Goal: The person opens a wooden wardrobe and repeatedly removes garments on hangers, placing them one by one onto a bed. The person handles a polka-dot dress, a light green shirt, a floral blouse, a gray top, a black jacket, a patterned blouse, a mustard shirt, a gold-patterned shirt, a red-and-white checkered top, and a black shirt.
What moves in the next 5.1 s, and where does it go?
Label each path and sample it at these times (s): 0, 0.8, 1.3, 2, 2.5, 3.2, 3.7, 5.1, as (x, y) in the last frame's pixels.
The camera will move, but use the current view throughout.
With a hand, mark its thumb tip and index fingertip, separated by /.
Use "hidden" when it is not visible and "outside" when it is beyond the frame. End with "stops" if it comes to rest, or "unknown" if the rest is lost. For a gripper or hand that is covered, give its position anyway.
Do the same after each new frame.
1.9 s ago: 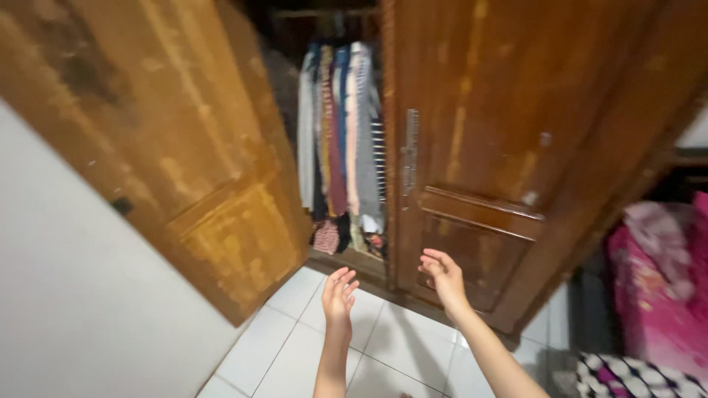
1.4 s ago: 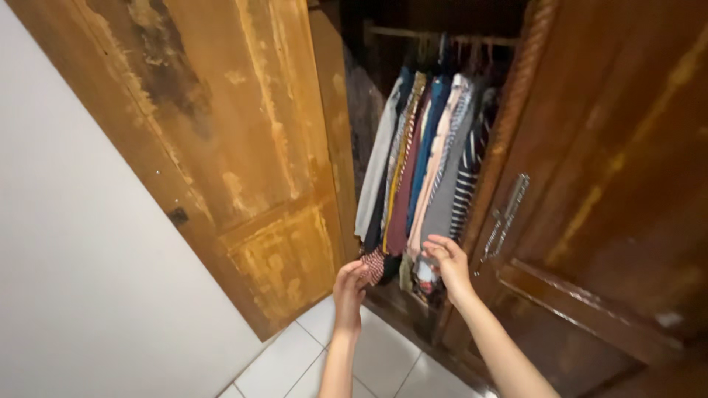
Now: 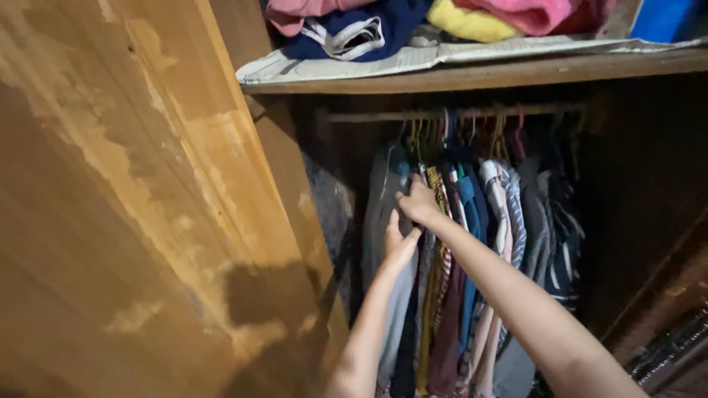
gray hoodie with blue hood on a hanger: (387, 254) (406, 241) (468, 330) outside outside hidden hidden hidden
left hand: (420, 226)/(398, 205) (399, 239)/(396, 228) (413, 246)/(389, 212) outside/(597, 362) outside unknown
right hand: (399, 194)/(412, 177) (428, 173)/(422, 158) (524, 273)/(509, 248) outside unknown

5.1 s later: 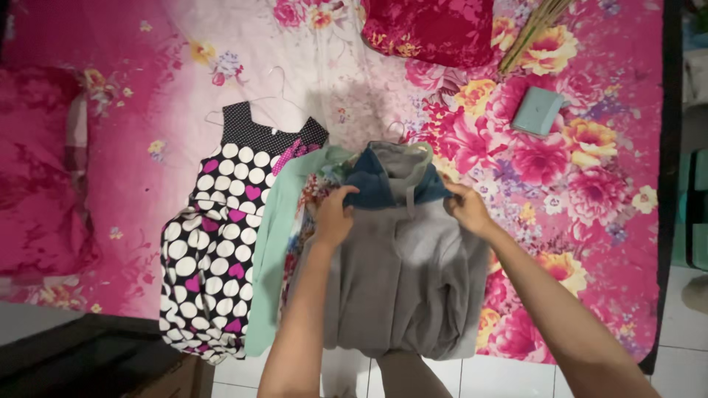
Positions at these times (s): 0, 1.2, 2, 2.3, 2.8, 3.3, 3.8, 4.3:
gray hoodie with blue hood on a hanger: (400, 265) (379, 267) outside stops
left hand: (350, 209)/(355, 190) (347, 233)/(345, 221) outside outside outside outside outside outside
right hand: (452, 202)/(439, 184) (424, 243)/(430, 230) outside outside outside outside outside outside

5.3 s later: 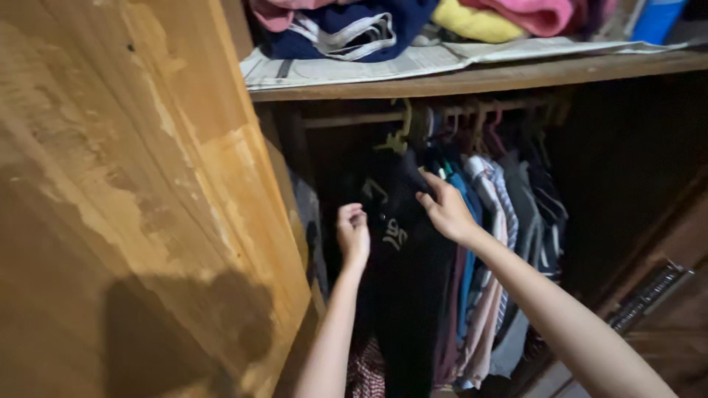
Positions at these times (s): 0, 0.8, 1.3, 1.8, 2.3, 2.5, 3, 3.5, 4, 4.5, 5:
black jacket on a lime hanger: (407, 265) outside outside hidden hidden hidden hidden hidden hidden hidden hidden
left hand: (361, 213)/(359, 205) (514, 317)/(509, 300) outside outside unknown
right hand: (419, 193)/(421, 168) outside outside unknown

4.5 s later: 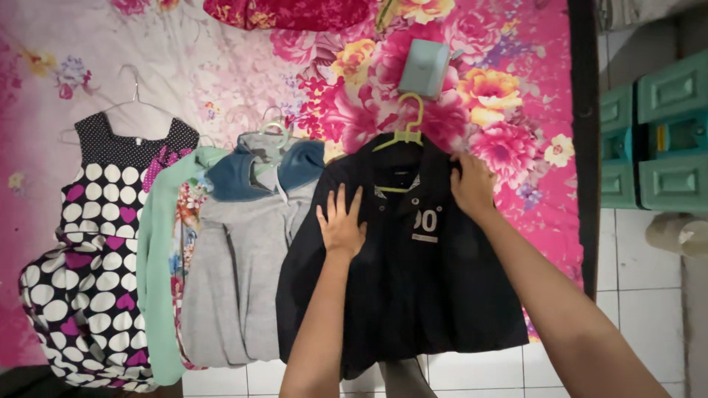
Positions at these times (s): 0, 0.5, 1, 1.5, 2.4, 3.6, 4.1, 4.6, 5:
black jacket on a lime hanger: (404, 260) (394, 265) (436, 318) stops
left hand: (365, 226)/(359, 187) (361, 229)/(354, 204) (299, 336)/(292, 325) outside outside outside outside outside outside
right hand: (454, 172)/(455, 159) (451, 186)/(456, 170) (382, 310)/(379, 295) outside outside outside outside outside unknown

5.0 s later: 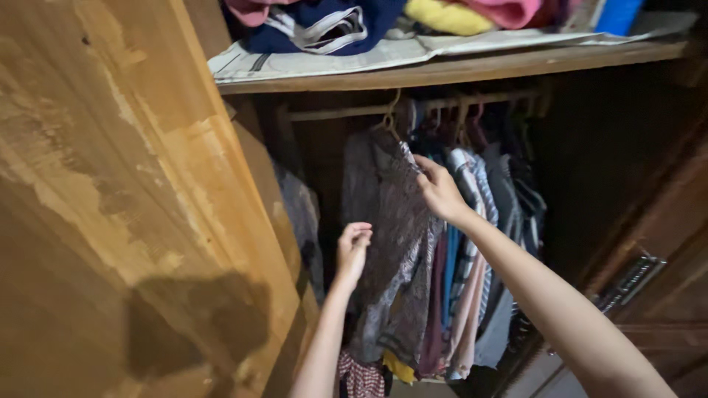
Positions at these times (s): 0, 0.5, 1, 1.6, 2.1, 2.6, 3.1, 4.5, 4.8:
gray patterned blouse on an orange hanger: (393, 243) (452, 297) outside outside outside hidden hidden hidden hidden
left hand: (367, 234)/(369, 227) (413, 222)/(404, 197) (585, 368)/(577, 350) outside outside unknown
right hand: (415, 176)/(411, 158) (549, 285)/(532, 259) outside unknown

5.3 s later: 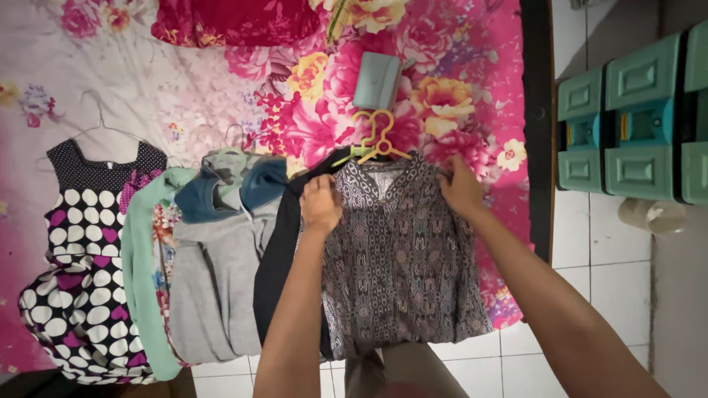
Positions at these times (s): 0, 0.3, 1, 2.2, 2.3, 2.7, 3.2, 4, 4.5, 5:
gray patterned blouse on an orange hanger: (398, 254) (403, 256) (404, 273) hidden hidden hidden hidden hidden hidden hidden
left hand: (337, 196)/(331, 180) (348, 206)/(337, 181) (287, 343)/(283, 332) outside outside outside outside outside outside outside
right hand: (440, 177)/(447, 167) (441, 185)/(445, 167) (345, 275)/(333, 266) outside outside outside outside outside outside outside

